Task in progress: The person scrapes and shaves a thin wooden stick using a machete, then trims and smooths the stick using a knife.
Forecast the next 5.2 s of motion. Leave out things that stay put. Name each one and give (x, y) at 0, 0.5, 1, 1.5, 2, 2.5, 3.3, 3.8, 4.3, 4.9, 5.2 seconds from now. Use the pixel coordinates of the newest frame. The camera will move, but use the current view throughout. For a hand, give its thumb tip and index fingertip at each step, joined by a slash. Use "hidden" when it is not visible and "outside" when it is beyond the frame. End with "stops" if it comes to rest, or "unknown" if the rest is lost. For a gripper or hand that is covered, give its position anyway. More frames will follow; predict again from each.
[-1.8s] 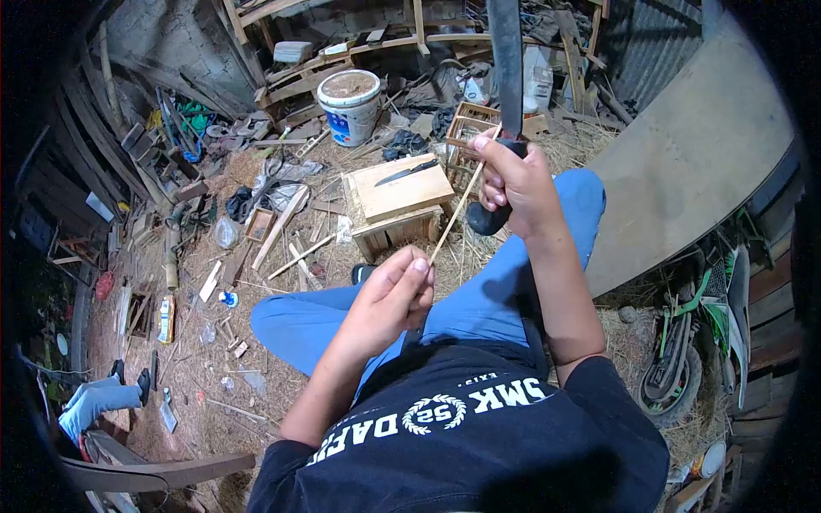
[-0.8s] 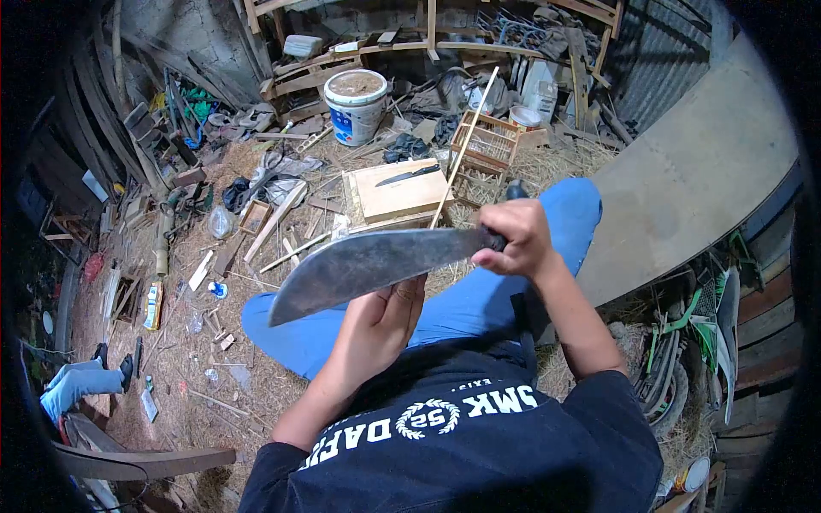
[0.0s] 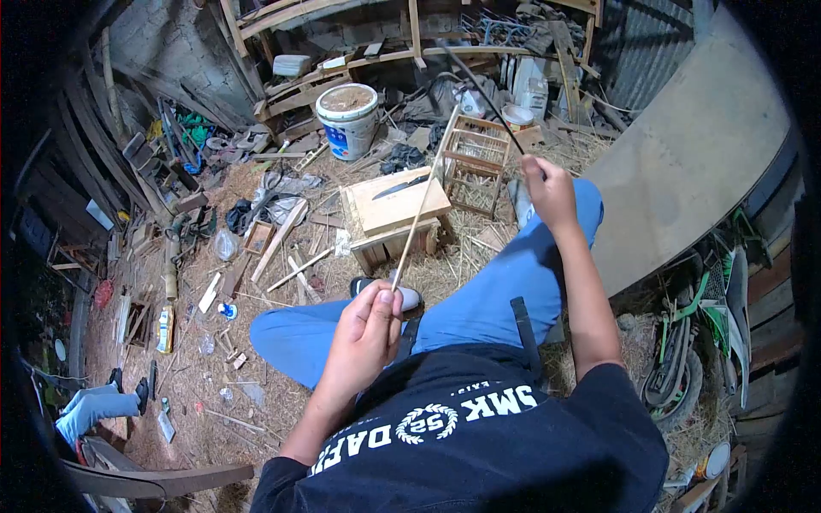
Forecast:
machete with black handle: (496, 113) (390, 257) (395, 285) (393, 247) (400, 269) (400, 249) (432, 134) (473, 108) (470, 90) (389, 268) (393, 246)
thin wooden stick: (425, 199) (434, 180) (450, 182) (426, 187) (424, 188) (422, 195) (451, 234) (442, 232) (436, 203) (410, 214) (392, 226)
left hand: (389, 289)/(400, 311) (402, 269)/(410, 279) (416, 275)/(427, 283) (407, 277)/(415, 297) (404, 287)/(407, 310) (403, 287)/(412, 305) (411, 306)/(418, 322) (405, 316)/(409, 331) (420, 268)/(436, 280) (391, 266)/(399, 289) (382, 261)/(390, 276)
right hand: (516, 168)/(518, 173) (447, 278)/(481, 260) (447, 284)/(486, 258) (458, 265)/(484, 248) (452, 273)/(487, 244) (458, 267)/(485, 251) (455, 216)/(451, 220) (464, 180)/(472, 185) (454, 184)/(459, 193) (431, 275)/(473, 239) (435, 243)/(472, 208)

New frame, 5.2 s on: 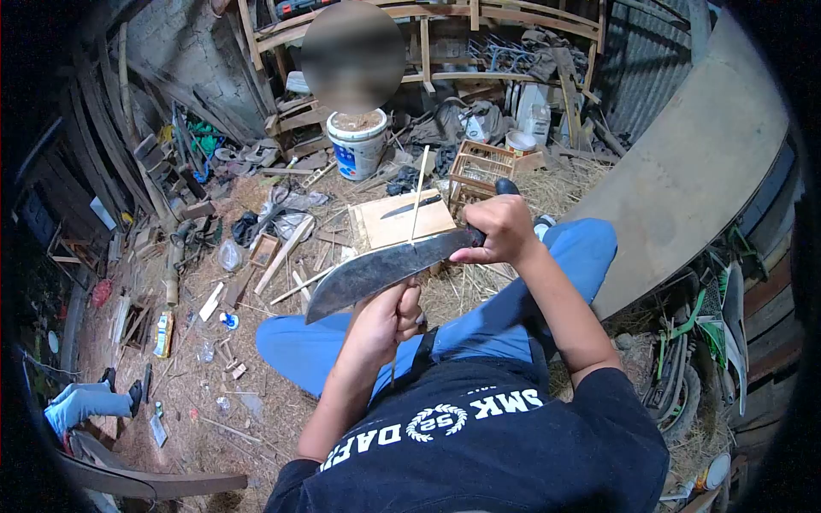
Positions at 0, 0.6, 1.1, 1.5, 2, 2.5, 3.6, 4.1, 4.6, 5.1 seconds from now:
machete with black handle: (410, 258) (395, 242) (474, 125) (378, 273) (426, 210) (383, 289) (409, 273) (411, 266) (430, 211) (478, 159)
thin wooden stick: (413, 237) (403, 268) (386, 271) (401, 263) (404, 278) (410, 265) (412, 273) (419, 270) (416, 275) (412, 283)
left hand: (402, 270)/(409, 284) (398, 270)/(407, 281) (390, 280)/(401, 293) (399, 280)/(412, 287) (404, 284)/(414, 301) (406, 283)/(411, 298) (409, 284)/(417, 298) (419, 282)/(426, 291) (412, 282)/(421, 294) (407, 290)/(414, 302)
right hand: (450, 256)/(484, 225) (449, 254)/(472, 246) (493, 174)/(497, 179) (429, 284)/(457, 267) (465, 232)/(486, 227) (431, 291)/(455, 268) (452, 277)/(483, 259) (461, 276)/(490, 261) (474, 241)/(489, 238) (493, 196)/(507, 207)

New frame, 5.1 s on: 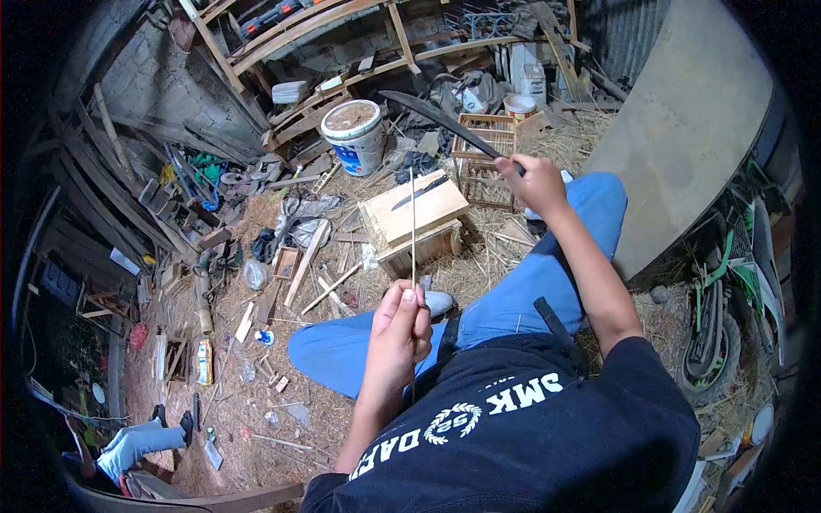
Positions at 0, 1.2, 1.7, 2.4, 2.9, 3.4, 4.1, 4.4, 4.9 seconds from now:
machete with black handle: (467, 133) (452, 141) (449, 177) (481, 128) (439, 198) (456, 159) (456, 114) (395, 236) (435, 112)
thin wooden stick: (414, 280) (412, 282) (415, 280) (412, 274) (347, 237) (421, 313) (433, 226) (413, 187) (395, 197)
left hand: (410, 287)/(419, 298) (410, 284)/(421, 296) (417, 284)/(427, 295) (408, 288)/(420, 297) (355, 242)/(354, 235) (420, 284)/(423, 278) (426, 255)/(442, 272) (411, 248)/(428, 262) (399, 268)/(413, 289)
right hand: (489, 169)/(508, 177) (479, 187)/(499, 191) (472, 212)/(499, 205) (499, 157)/(515, 177) (450, 239)/(466, 262) (448, 203)/(452, 214) (485, 158)/(487, 191) (448, 247)/(474, 232) (475, 149)/(504, 147)

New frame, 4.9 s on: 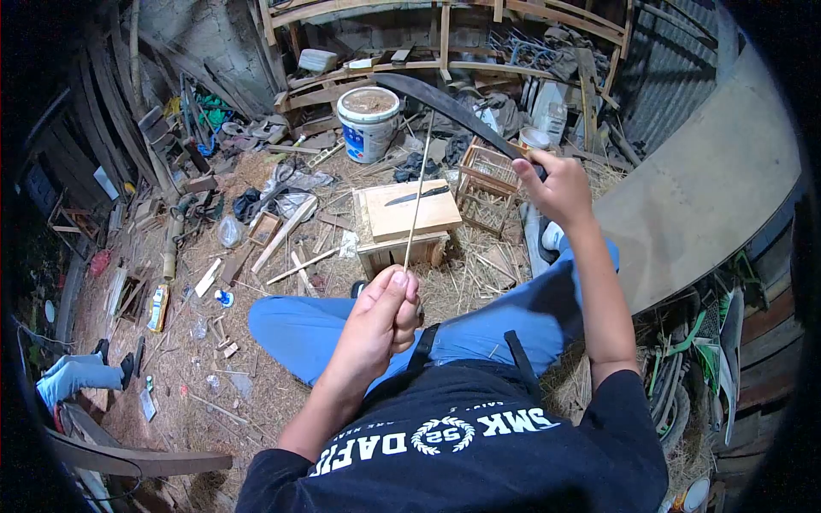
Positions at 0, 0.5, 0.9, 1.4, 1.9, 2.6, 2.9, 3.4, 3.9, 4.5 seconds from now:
machete with black handle: (475, 126) (459, 175) (391, 284) (411, 233) (421, 277) (405, 281) (396, 274) (396, 270) (428, 206) (413, 254)
thin wooden stick: (418, 199) (426, 203) (426, 204) (410, 223) (416, 231) (405, 206) (420, 200) (433, 197) (436, 215) (424, 237)
left hand: (402, 271)/(410, 296) (403, 280)/(412, 300) (403, 283)/(412, 300) (391, 292)/(396, 310) (407, 297)/(413, 308) (400, 276)/(414, 288) (413, 286)/(419, 289) (420, 280)/(427, 294) (424, 277)/(433, 289) (418, 286)/(423, 296)
right hand: (504, 175)/(528, 180) (490, 213)/(515, 204) (444, 286)/(479, 261) (458, 254)/(480, 244) (461, 281)/(491, 254) (453, 291)/(486, 267) (445, 286)/(481, 263) (448, 286)/(483, 258) (462, 237)/(486, 229) (452, 254)/(473, 244)

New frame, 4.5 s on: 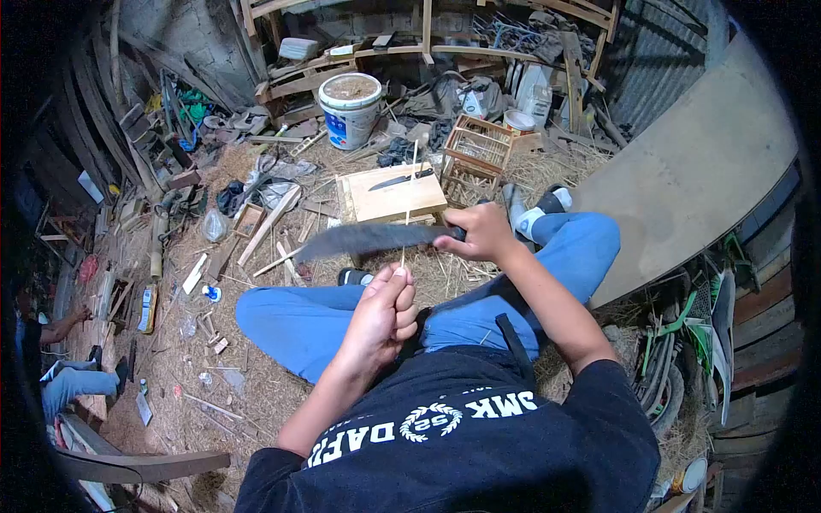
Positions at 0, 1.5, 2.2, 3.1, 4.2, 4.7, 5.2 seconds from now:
machete with black handle: (398, 236) (419, 181) (392, 209) (353, 223) stops
thin wooden stick: (408, 218) (390, 215) (317, 144) (329, 203) (374, 194) stops
small black-handled knife: (402, 180) (402, 180) (402, 180) (402, 180) (379, 217) (387, 217) (371, 221)
left hand: (403, 269)/(409, 278) (383, 276)/(394, 287) (303, 178)/(304, 177) (310, 231)/(310, 233) (350, 211)/(347, 215) stops
right hand: (438, 235)/(459, 225) (450, 205)/(464, 207) (388, 224)/(397, 225) (352, 218)/(352, 204) (379, 213)/(388, 217) (384, 214)/(394, 222) (368, 216)/(379, 229)

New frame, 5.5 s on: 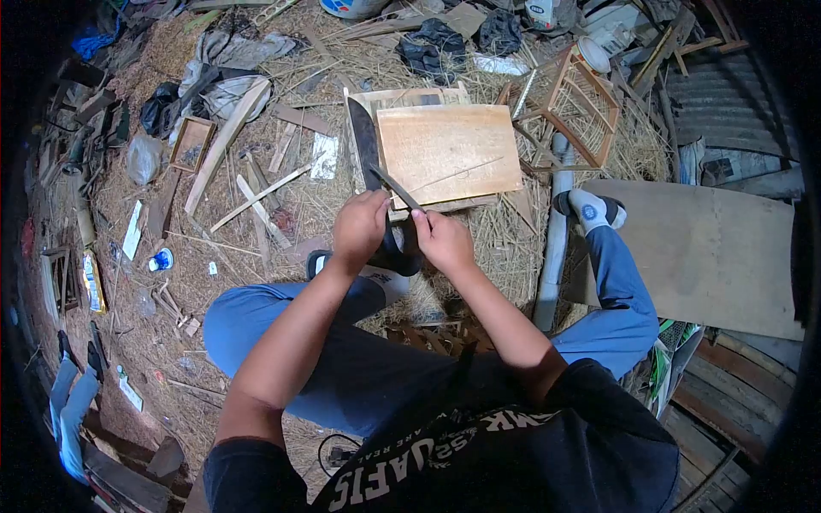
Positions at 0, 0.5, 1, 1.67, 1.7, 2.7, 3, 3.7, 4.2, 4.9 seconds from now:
small black-handled knife: (408, 199) (416, 197) (428, 200) (454, 203) (455, 203) (459, 198) (487, 183) (445, 203) (525, 175) (508, 181)
right hand: (417, 212)/(428, 229) (426, 214)/(437, 231) (438, 211)/(448, 229) (465, 217)/(474, 235) (462, 217)/(472, 235) (472, 211)/(478, 226) (484, 204)/(489, 223) (471, 211)/(480, 230) (530, 191)/(524, 206) (511, 190)/(505, 198)

